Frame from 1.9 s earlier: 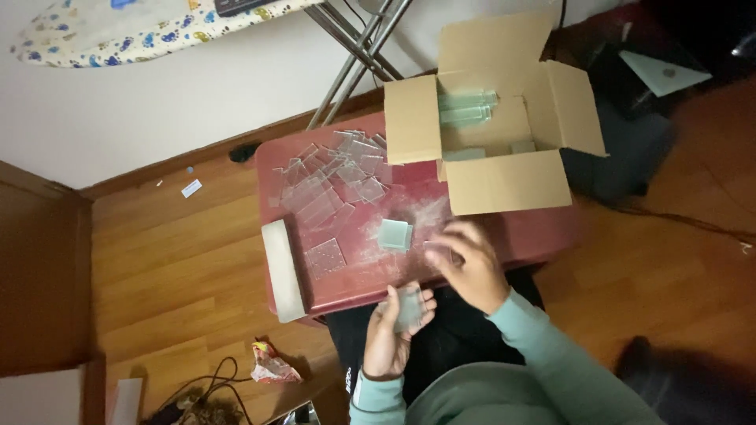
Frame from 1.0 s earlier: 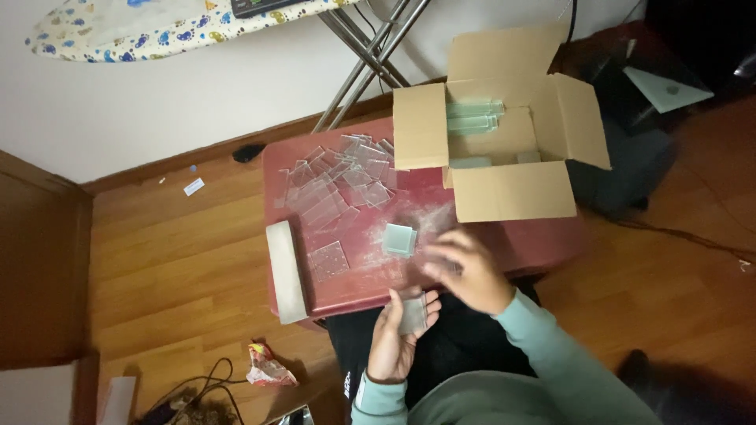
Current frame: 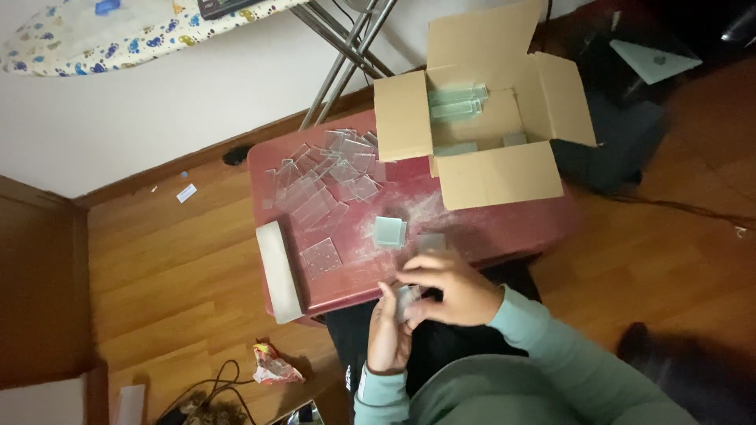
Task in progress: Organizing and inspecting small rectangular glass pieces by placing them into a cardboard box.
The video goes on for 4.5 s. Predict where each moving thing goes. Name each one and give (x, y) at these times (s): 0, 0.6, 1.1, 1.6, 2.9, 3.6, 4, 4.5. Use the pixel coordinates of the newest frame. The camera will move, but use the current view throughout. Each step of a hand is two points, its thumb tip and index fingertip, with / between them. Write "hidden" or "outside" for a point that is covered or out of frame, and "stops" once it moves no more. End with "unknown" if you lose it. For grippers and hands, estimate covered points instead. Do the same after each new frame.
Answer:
small stack of square glass pieces: (408, 302) (407, 301) (407, 299) (430, 242) (425, 245) (425, 245) hidden hidden
right hand: (412, 314)/(399, 277) (426, 243)/(425, 230) (412, 307)/(402, 284) (422, 237)/(430, 220) (432, 265)/(414, 230) (419, 256)/(401, 228) (377, 241)/(366, 212) (388, 250)/(374, 227)

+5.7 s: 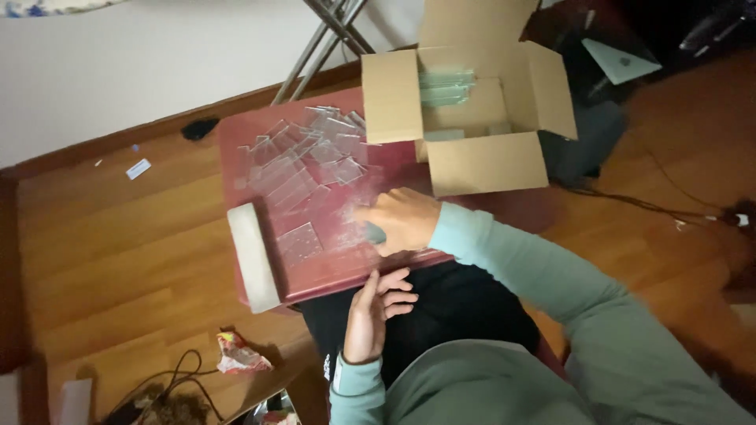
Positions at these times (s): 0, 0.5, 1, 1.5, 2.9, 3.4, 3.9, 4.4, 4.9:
stack of square glass pieces: (376, 229) (489, 89) (485, 98) (477, 88) (482, 81) (484, 82) (487, 79) (497, 73) (497, 73)
right hand: (384, 246)/(371, 222) (491, 106)/(485, 83) (494, 107)/(477, 84) (496, 77)/(473, 66) (493, 76)/(492, 76) (505, 71)/(504, 74) (503, 75)/(511, 69) (462, 107)/(463, 93) (454, 112)/(456, 93)

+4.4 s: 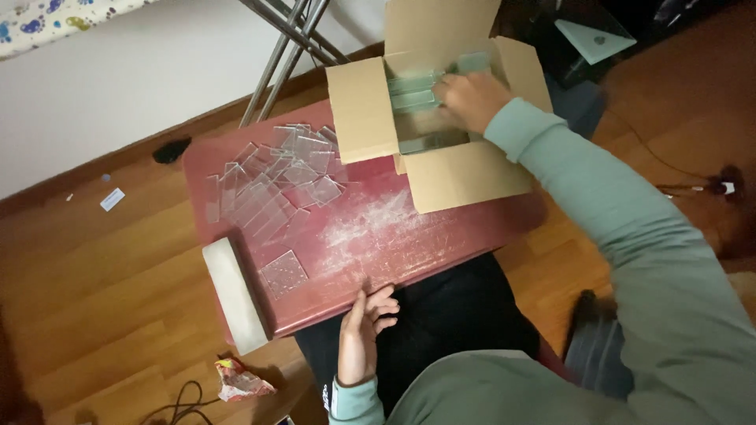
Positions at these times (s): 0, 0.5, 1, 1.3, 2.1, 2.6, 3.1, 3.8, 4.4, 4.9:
bundle of rectangular glass strips: (416, 100) (415, 101) (416, 99) (417, 98) (419, 105) (443, 146) (407, 320) (359, 303) (351, 295) (355, 297)
left hand: (358, 295)/(392, 289) (358, 296)/(390, 290) (359, 295)/(390, 289) (359, 295)/(392, 290) (360, 297)/(394, 292) (368, 298)/(401, 289) (399, 307)/(428, 314) (357, 299)/(372, 285) (355, 291)/(362, 272) (353, 293)/(353, 271)
right hand: (442, 106)/(442, 91) (435, 110)/(435, 89) (426, 92)/(435, 83) (427, 94)/(435, 85) (422, 103)/(423, 101) (470, 148)/(452, 127) (420, 313)/(381, 296) (375, 297)/(365, 272) (362, 304)/(358, 277) (373, 300)/(357, 280)

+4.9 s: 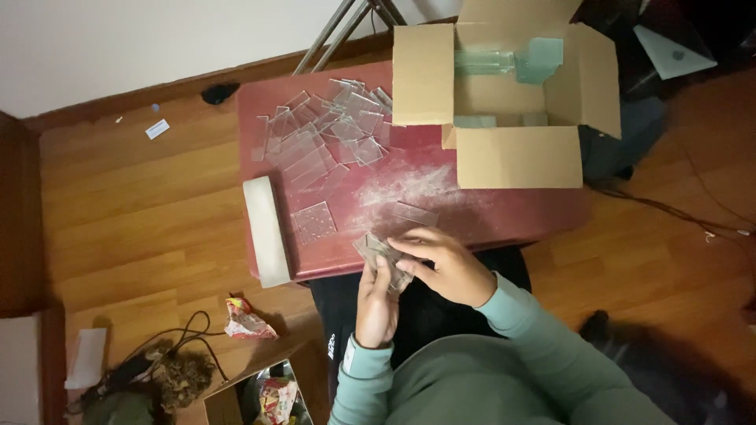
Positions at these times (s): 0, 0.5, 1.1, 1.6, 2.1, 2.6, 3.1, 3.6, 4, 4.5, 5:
bundle of rectangular glass strips: (383, 260) (374, 259) (378, 257) (384, 254) (406, 206) (413, 208) (410, 208) (405, 211) (401, 235) (382, 256) (416, 289)
left hand: (380, 258)/(381, 238) (371, 255)/(382, 241) (371, 254)/(387, 235) (372, 257)/(381, 235) (377, 259)/(387, 231) (368, 260)/(401, 235) (405, 263)/(432, 254) (389, 262)/(410, 252) (382, 255)/(385, 237) (381, 257)/(376, 240) (411, 277)/(420, 262)
right hand: (401, 265)/(389, 242) (410, 226)/(406, 210) (403, 244)/(394, 231) (386, 272)/(384, 244) (418, 219)/(416, 209) (400, 273)/(391, 246) (412, 225)/(414, 213) (418, 225)/(412, 206) (401, 241)/(398, 220) (390, 285)/(385, 252) (429, 331)/(408, 249)

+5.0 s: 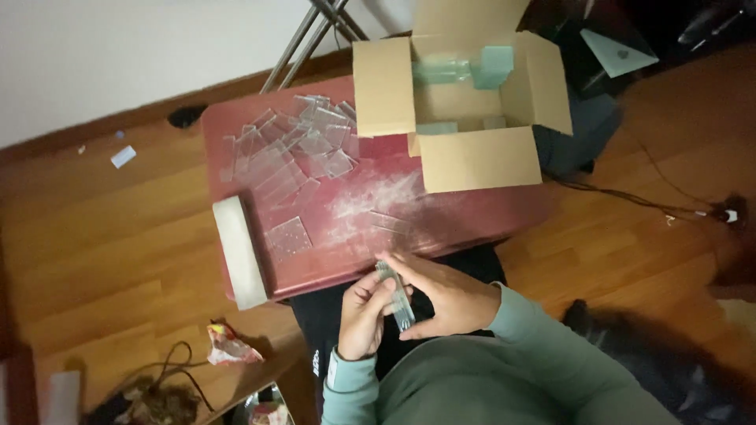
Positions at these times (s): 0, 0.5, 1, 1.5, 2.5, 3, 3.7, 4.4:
bundle of rectangular glass strips: (396, 296) (408, 313) (407, 301) (419, 344) (492, 93) (496, 109) hidden hidden
left hand: (391, 285)/(399, 269) (401, 300)/(409, 282) (408, 306)/(418, 292) (420, 341)/(432, 331) (400, 298)/(426, 309) (393, 299)/(419, 307) (395, 299)/(418, 307) (400, 302)/(422, 308)
right hand: (412, 337)/(384, 257) (420, 343)/(387, 273) (428, 352)/(395, 281) (430, 321)/(411, 313) (511, 113)/(517, 102) (502, 118)/(507, 106) (489, 103)/(503, 94) (453, 104)/(454, 89)

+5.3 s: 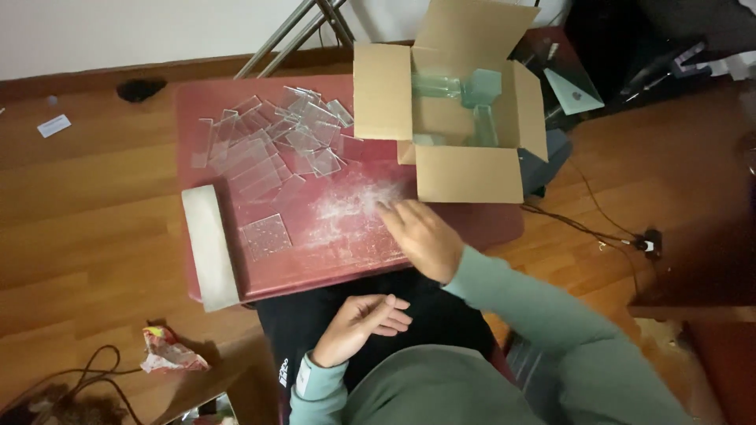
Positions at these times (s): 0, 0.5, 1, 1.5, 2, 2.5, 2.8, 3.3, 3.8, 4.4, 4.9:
single rectangular glass strip: (391, 216) (513, 87) (497, 119) hidden hidden hidden hidden hidden hidden hidden hidden
right hand: (394, 228)/(377, 200) (505, 101)/(510, 79) (501, 117)/(503, 111) (488, 126)/(502, 111) (501, 126)/(487, 114) (505, 130)/(502, 125) (495, 132)/(495, 122) (488, 143)/(482, 132) (485, 150)/(477, 141) (483, 148)/(479, 135) (493, 137)/(472, 135)

